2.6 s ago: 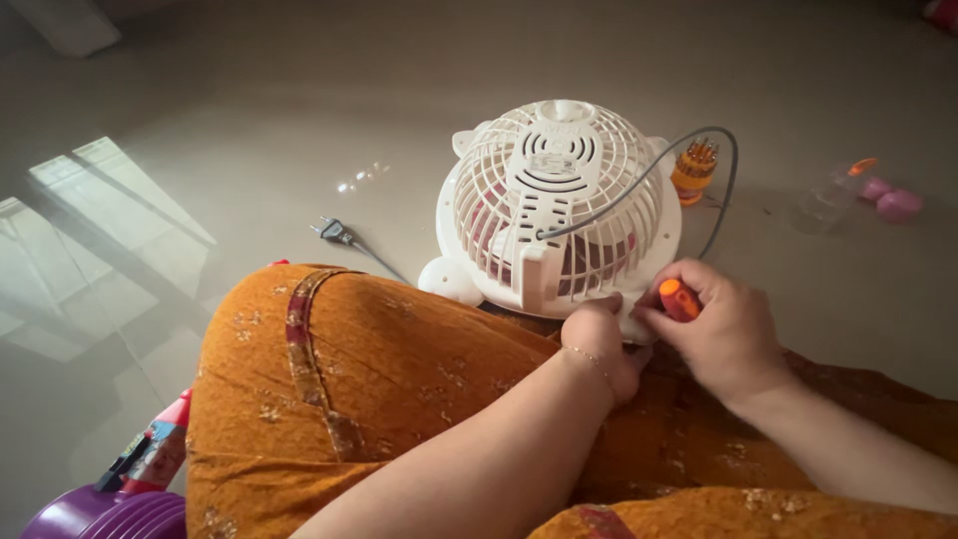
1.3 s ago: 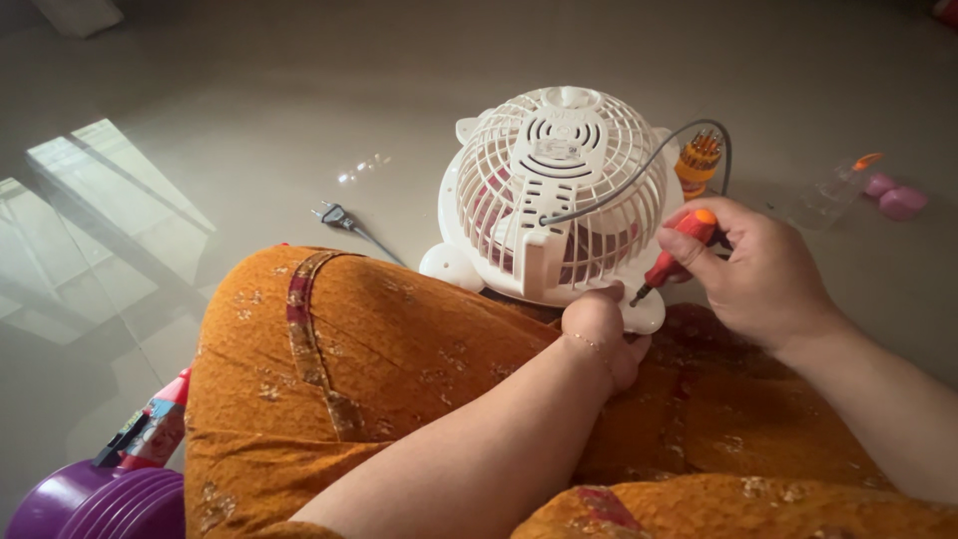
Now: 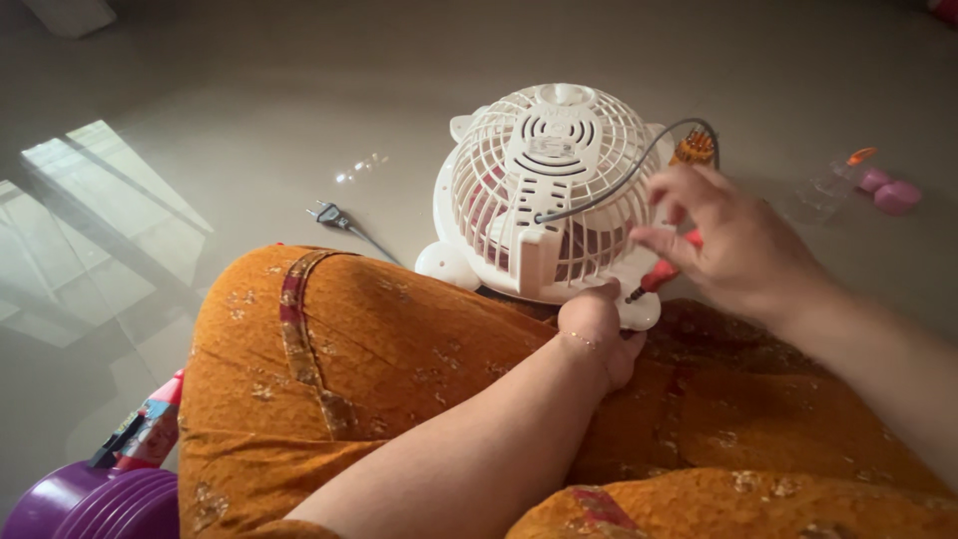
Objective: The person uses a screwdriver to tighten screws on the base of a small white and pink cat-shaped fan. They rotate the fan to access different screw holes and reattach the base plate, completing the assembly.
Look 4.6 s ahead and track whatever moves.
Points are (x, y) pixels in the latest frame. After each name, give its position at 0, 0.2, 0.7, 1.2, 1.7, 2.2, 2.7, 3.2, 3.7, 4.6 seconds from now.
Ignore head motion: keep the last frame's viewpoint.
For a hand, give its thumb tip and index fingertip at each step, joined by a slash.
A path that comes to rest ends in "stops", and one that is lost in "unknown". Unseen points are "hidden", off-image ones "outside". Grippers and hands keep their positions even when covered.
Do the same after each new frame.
red and orange screwdriver: (666, 266) (662, 271) (647, 267) (649, 279) (644, 274) (651, 263) (635, 272) (654, 268) (653, 274) (643, 280)
right hand: (629, 238)/(651, 202) (630, 270)/(650, 278) (644, 265)/(697, 260) (623, 241)/(640, 269) (641, 257)/(639, 256) (622, 253)/(667, 229) (627, 281)/(614, 274) (628, 255)/(651, 234) (626, 262)/(681, 268) (651, 294)/(624, 291)

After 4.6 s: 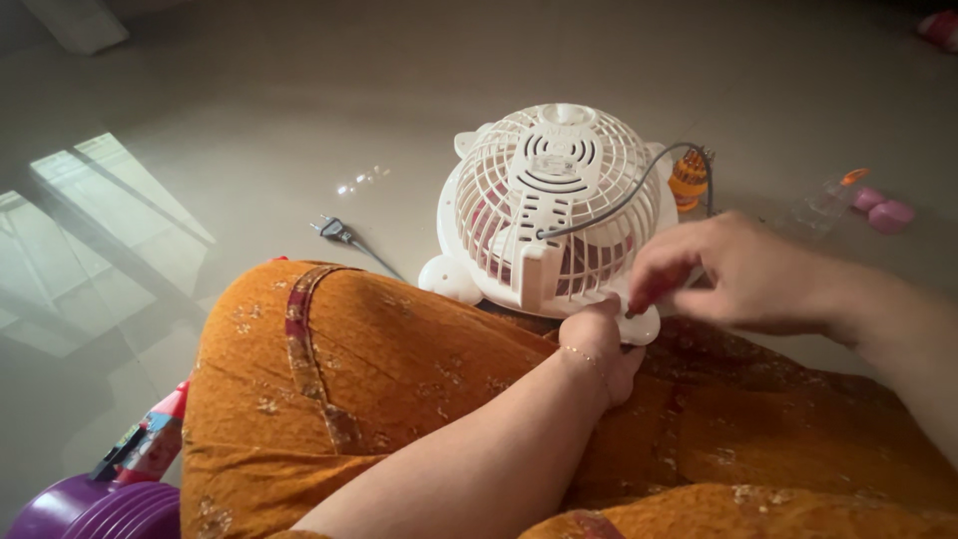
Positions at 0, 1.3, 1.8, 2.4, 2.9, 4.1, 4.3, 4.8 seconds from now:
small white and pink fan: (555, 211) (559, 210) (565, 207) (544, 193) (534, 184) (515, 187) stops
red and orange screwdriver: (642, 295) (645, 280) (647, 286) (682, 197) (747, 207) (634, 205) (641, 219) (631, 239)
left hand: (612, 296)/(611, 298) (614, 293)/(615, 291) (616, 294)/(612, 299) (600, 262)/(608, 263) (525, 253)/(522, 295) (562, 246)/(565, 241) (568, 266)/(574, 268) (567, 263)/(577, 267)
right hand: (650, 309)/(624, 305) (623, 280)/(666, 270) (639, 298)/(624, 265) (686, 174)/(689, 185) (724, 226)/(740, 222) (588, 229)/(602, 220) (598, 242)/(609, 235) (590, 262)/(606, 248)

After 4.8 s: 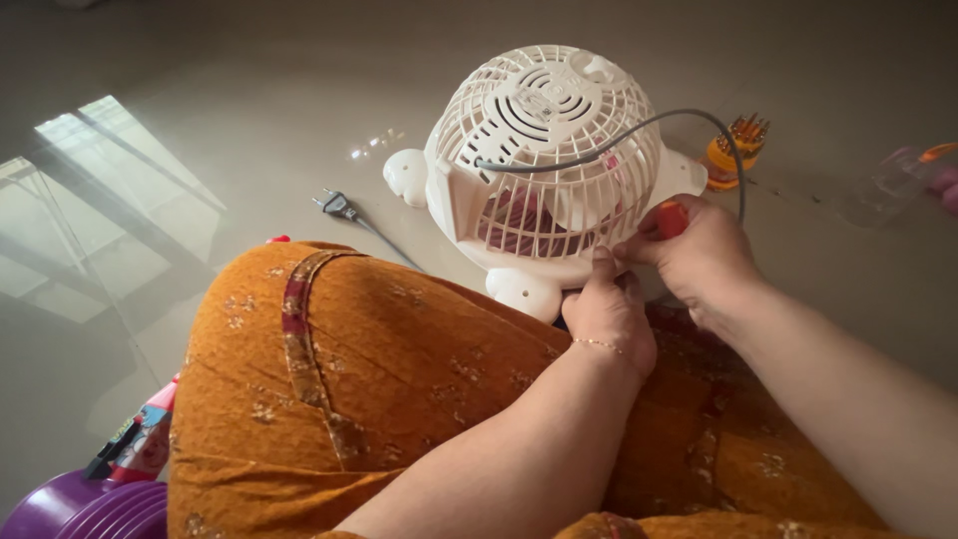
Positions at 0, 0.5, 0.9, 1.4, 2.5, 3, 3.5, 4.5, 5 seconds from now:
red and orange screwdriver: (674, 223) (676, 194) (666, 196) (647, 209) (664, 220) (656, 217) (650, 214) (661, 221) (659, 214)
right hand: (624, 249)/(643, 233) (685, 178)/(683, 169) (669, 190)/(671, 182) (641, 216)/(644, 172) (660, 194)/(702, 207) (646, 196)/(650, 201) (647, 209)/(644, 201) (658, 201)/(671, 209) (646, 193)/(654, 204)

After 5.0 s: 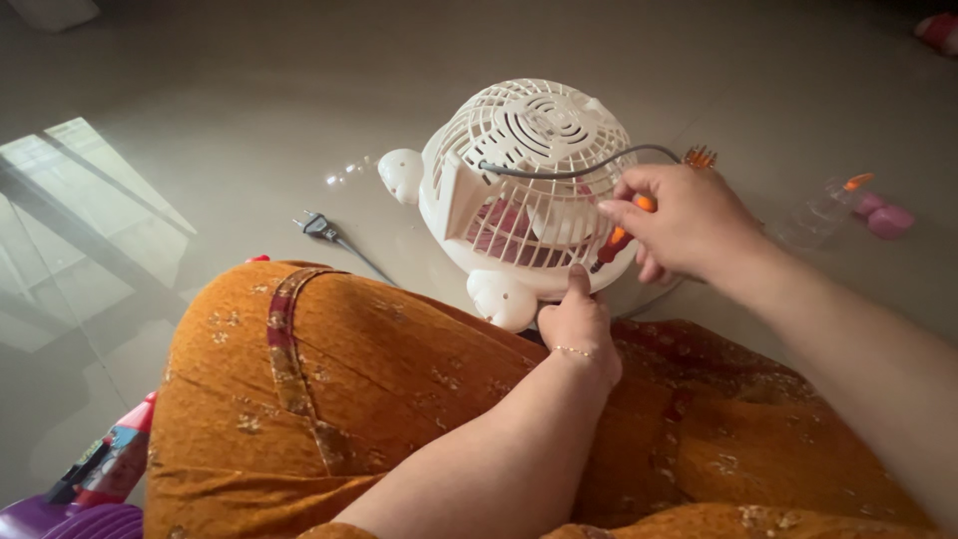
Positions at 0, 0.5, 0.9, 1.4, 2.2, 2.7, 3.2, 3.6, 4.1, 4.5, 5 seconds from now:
red and orange screwdriver: (621, 234) (620, 238) (619, 233) (619, 241) (618, 246) (620, 243) (615, 233) (620, 238) (798, 205) (794, 197) (753, 216)
left hand: (574, 265)/(588, 276) (572, 266)/(579, 273) (573, 262)/(579, 270) (574, 263)/(578, 275) (578, 262)/(581, 281) (576, 266)/(581, 284) (575, 259)/(579, 277) (576, 260)/(567, 270) (553, 258)/(541, 289) (562, 261)/(552, 291) (612, 243)/(587, 297)
right hand: (609, 214)/(617, 224) (605, 222)/(668, 217) (614, 232)/(619, 221) (610, 247)/(601, 239) (613, 201)/(661, 237) (610, 224)/(649, 247) (606, 223)/(627, 239) (597, 233)/(625, 217) (812, 190)/(781, 204) (766, 217)/(770, 209) (734, 226)/(754, 223)

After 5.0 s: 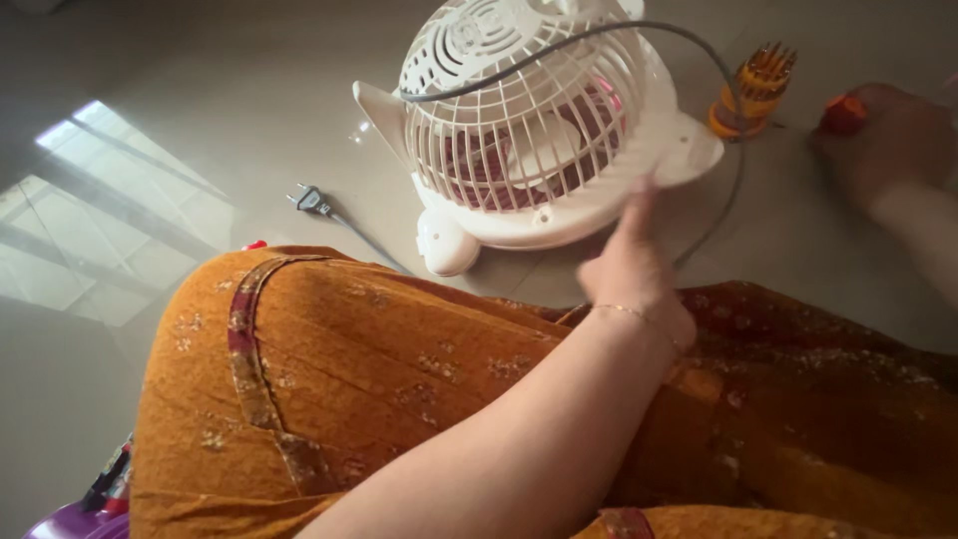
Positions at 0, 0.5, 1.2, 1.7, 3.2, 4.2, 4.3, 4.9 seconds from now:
small white and pink fan: (531, 112) (532, 115) (524, 120) (538, 133) stops
red and orange screwdriver: (844, 117) (856, 91) (897, 72) (717, 169) (718, 160) (711, 174) (713, 172) (681, 201)
left hand: (647, 186)/(623, 255) (669, 166)/(657, 158) (651, 191)/(646, 189) (654, 241)/(647, 234) (657, 238)/(655, 229) (655, 240)/(649, 232) stops
right hand: (818, 134)/(846, 126) (814, 121)/(837, 107) (823, 111)/(856, 91) (664, 217)/(698, 203) (709, 150)/(717, 137) (691, 184)/(708, 145) (692, 184)/(710, 146) (672, 209)/(647, 181)

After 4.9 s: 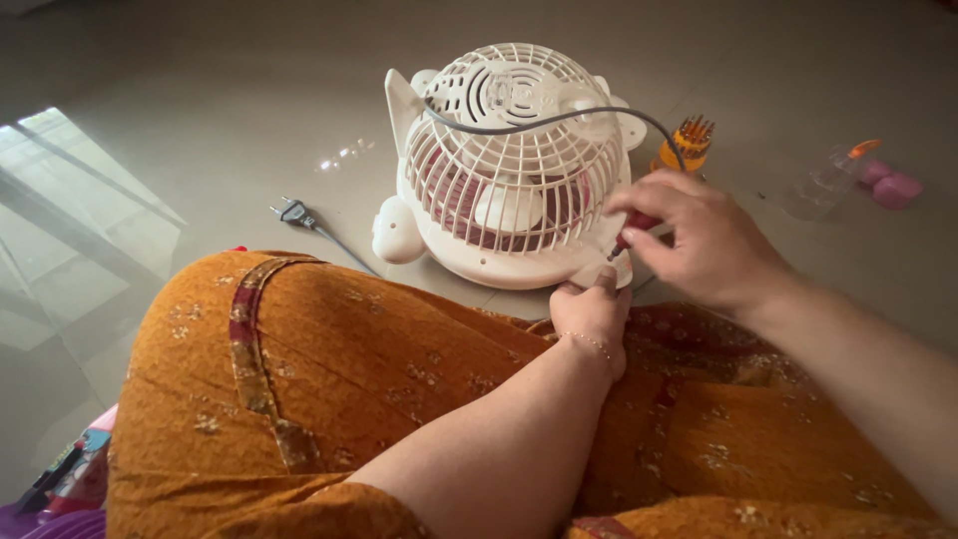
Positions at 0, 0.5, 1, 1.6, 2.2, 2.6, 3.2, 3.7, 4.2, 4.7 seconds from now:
red and orange screwdriver: (636, 228) (648, 230) (654, 237) (637, 219) (635, 219) (639, 234) (637, 225) (641, 226) (643, 238) (646, 226)
right hand: (629, 234)/(610, 210) (633, 193)/(651, 190) (647, 223)/(647, 200) (633, 203)/(638, 181) (620, 205)/(625, 202) (632, 214)/(674, 218) (629, 210)/(626, 201) (627, 206)/(644, 216) (618, 223)/(639, 205) (641, 222)/(653, 233)

